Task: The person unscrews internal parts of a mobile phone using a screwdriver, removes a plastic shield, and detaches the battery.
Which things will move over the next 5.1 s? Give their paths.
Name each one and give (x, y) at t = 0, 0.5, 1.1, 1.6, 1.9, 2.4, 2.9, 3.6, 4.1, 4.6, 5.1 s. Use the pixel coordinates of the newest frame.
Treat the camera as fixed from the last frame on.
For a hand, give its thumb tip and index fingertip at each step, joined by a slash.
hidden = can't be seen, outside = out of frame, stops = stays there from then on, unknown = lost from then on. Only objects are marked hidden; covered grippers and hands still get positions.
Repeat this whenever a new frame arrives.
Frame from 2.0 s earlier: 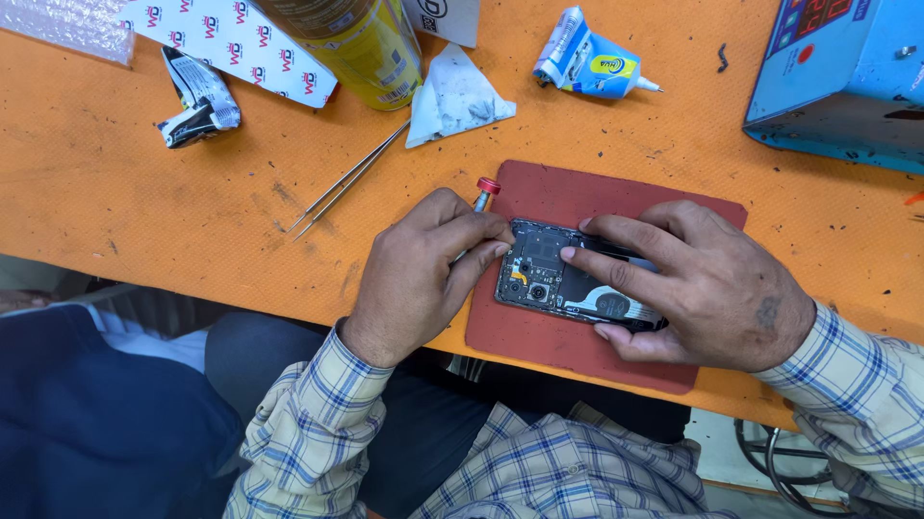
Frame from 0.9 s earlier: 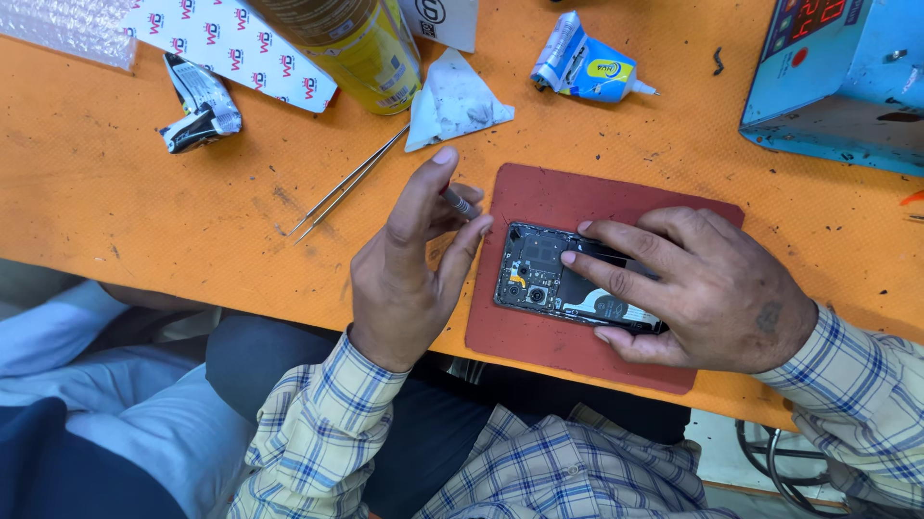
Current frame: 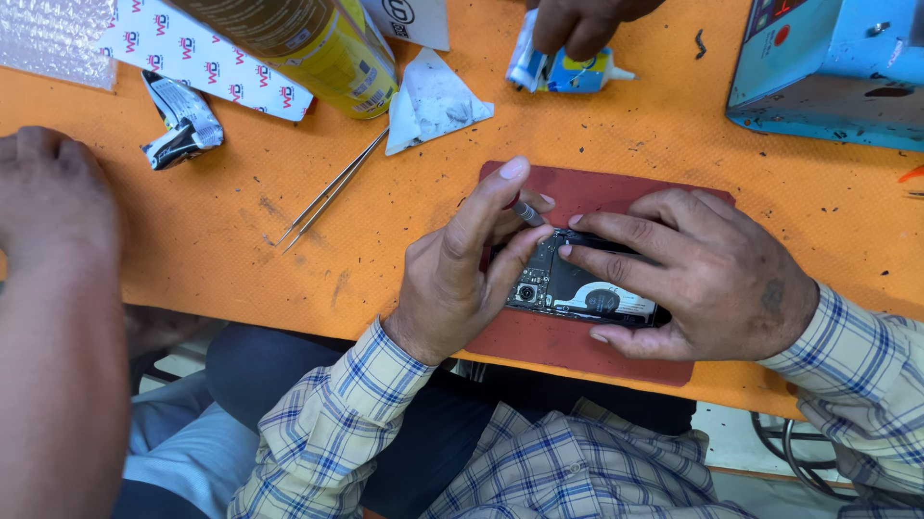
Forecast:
silver precision screwdriver with red cap: (527, 213) (538, 217) hidden hidden hidden hidden hidden hidden hidden hidden (538, 246)
left hand: (545, 235)/(511, 168) (547, 235)/(529, 170) (566, 239)/(605, 184) (560, 252)/(602, 198) (562, 249)/(612, 202) (564, 261)/(626, 197) (553, 247)/(585, 191) (555, 240)/(579, 188) (553, 251)/(578, 204) (543, 270)/(563, 239) (540, 267)/(528, 227)
right hand: (600, 332)/(573, 252) (612, 314)/(591, 243) (597, 246)/(589, 220) (582, 237)/(577, 219) (588, 234)/(580, 210) (582, 240)/(572, 208) (578, 236)/(577, 217) (587, 239)/(586, 216) (586, 240)/(587, 224) (588, 245)/(582, 220) (578, 248)/(573, 228)

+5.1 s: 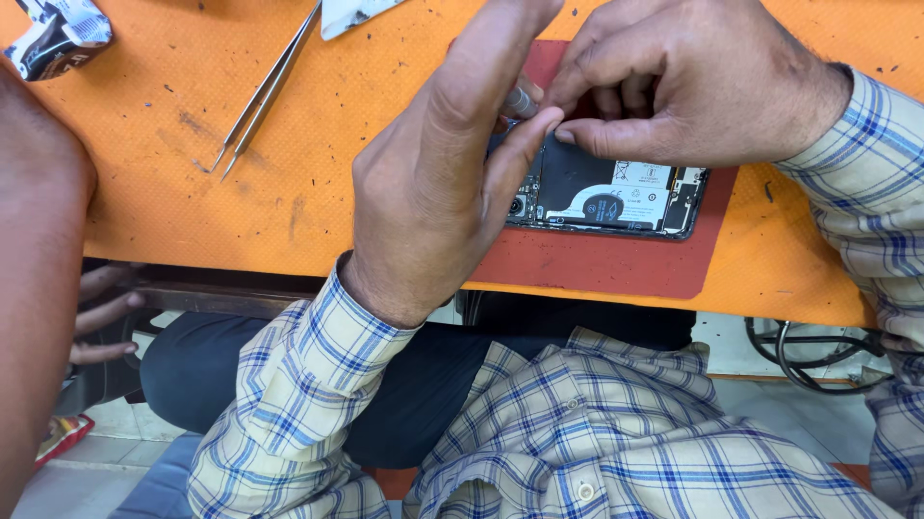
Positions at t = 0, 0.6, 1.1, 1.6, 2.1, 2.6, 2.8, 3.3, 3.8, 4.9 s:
silver precision screwdriver with red cap: (520, 104) hidden hidden (457, 98) (375, 112) (379, 110) (377, 109) (397, 122) (488, 155) hidden
left hand: (526, 145)/(504, 59) (559, 146)/(565, 62) (555, 132)/(578, 44) (514, 111)/(425, 22) (434, 116)/(316, 43) (429, 112)/(315, 39) (432, 108)/(319, 43) (456, 128)/(318, 52) (528, 166)/(460, 97) (541, 173)/(570, 104)
right hand: (568, 134)/(560, 109) (585, 141)/(582, 112) (580, 147)/(566, 111) (557, 148)/(550, 125) (543, 154)/(545, 111) (551, 160)/(547, 105) (587, 119)/(599, 83) (559, 91)/(541, 54) (603, 130)/(590, 75) (671, 417)/(659, 393)

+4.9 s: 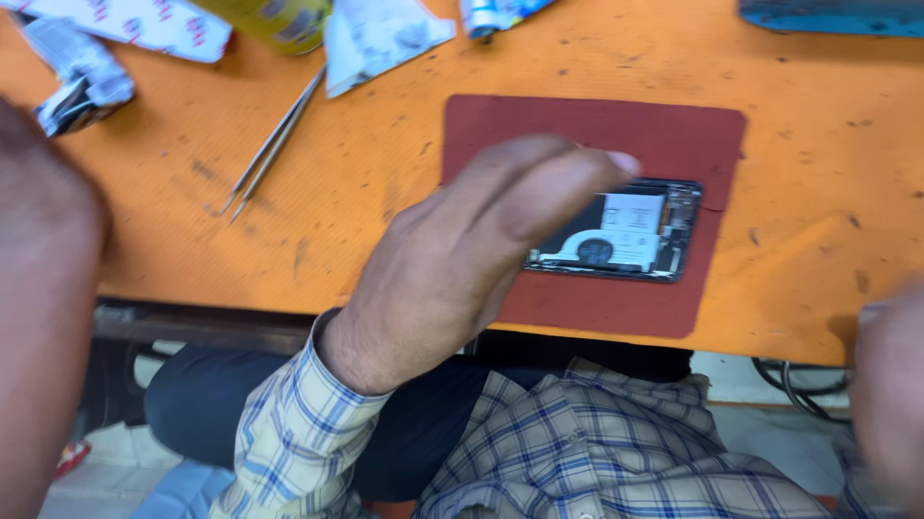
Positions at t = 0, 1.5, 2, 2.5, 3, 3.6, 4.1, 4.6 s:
silver precision screwdriver with red cap: hidden (514, 182) (460, 171) (489, 178) hidden hidden hidden (480, 174)
left hand: (550, 209)/(580, 154) (547, 203)/(512, 121) (510, 181)/(424, 105) (511, 191)/(464, 131) (528, 190)/(521, 123) (520, 196)/(557, 129) (519, 185)/(541, 119) (516, 186)/(451, 127)
right hand: (669, 460)/(657, 437) (582, 220)/(584, 177) (589, 157)/(585, 136) (584, 154)/(580, 129) (584, 156)/(582, 123) (592, 148)/(589, 114) (584, 153)/(588, 126) (585, 175)/(579, 144)

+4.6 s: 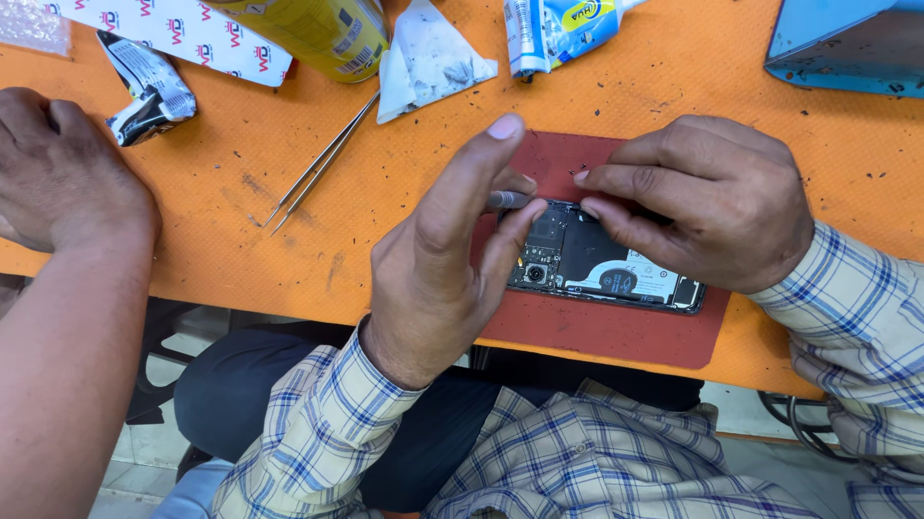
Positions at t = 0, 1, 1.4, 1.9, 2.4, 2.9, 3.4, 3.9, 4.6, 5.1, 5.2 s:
silver precision screwdriver with red cap: (505, 200) (519, 210) (452, 226) (460, 200) (457, 211) (441, 202) (424, 193) (464, 190) (449, 198) stops
left hand: (535, 212)/(486, 160) (560, 225)/(495, 159) (499, 233)/(432, 183) (503, 210)/(426, 135) (498, 212)/(428, 161) (504, 223)/(480, 187) (477, 209)/(448, 153) (501, 224)/(500, 197) (490, 237)/(489, 207) (488, 244)/(484, 219) (481, 253)/(483, 234)
right hand: (597, 204)/(593, 176) (587, 213)/(593, 191) (593, 197)/(586, 178) (595, 193)/(589, 175) (589, 213)/(579, 199) (544, 300)/(526, 217) (558, 251)/(550, 215) (574, 250)/(537, 223) stops

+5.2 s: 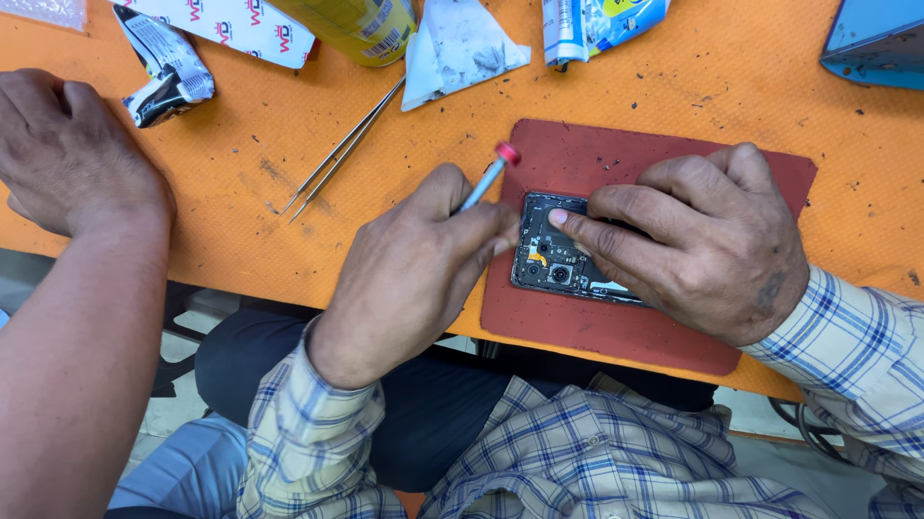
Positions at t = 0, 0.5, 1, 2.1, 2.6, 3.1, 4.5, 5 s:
silver precision screwdriver with red cap: (472, 198) (489, 194) (477, 195) (388, 170) (486, 207) hidden hidden hidden
left hand: (505, 248)/(507, 229) (527, 236)/(537, 197) (513, 239)/(510, 213) (407, 192)/(435, 119) (519, 217)/(449, 156) (541, 212)/(518, 181) (549, 215)/(553, 167) (550, 213)/(566, 172)
right hand: (598, 250)/(561, 214) (591, 249)/(564, 218) (596, 254)/(558, 218) (596, 248)/(567, 220) (608, 224)/(608, 207) (600, 245)/(598, 223) (658, 190)/(681, 166) (644, 176)/(657, 166)

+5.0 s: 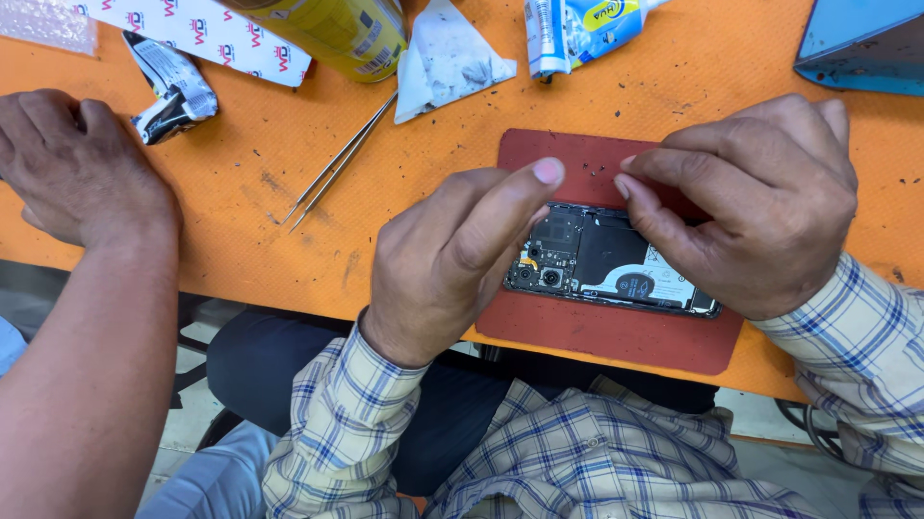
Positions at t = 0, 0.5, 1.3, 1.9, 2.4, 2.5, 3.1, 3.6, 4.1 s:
silver precision screwdriver with red cap: hidden (497, 197) (504, 196) (509, 195) (500, 197) (489, 196) (462, 205) (433, 182) (434, 172)
left hand: (539, 214)/(548, 173) (525, 208)/(465, 157) (524, 227)/(513, 188) (535, 214)/(509, 152) (522, 213)/(485, 154) (520, 207)/(457, 150) (508, 214)/(429, 165) (491, 193)/(391, 140) (494, 182)/(388, 131)
right hand: (631, 177)/(642, 166) (602, 211)/(609, 186) (591, 218)/(603, 200) (590, 232)/(602, 200) (586, 234)/(597, 202) (586, 232)/(598, 200) (584, 235)/(595, 203) (554, 223)/(565, 199) (543, 209)/(556, 203)

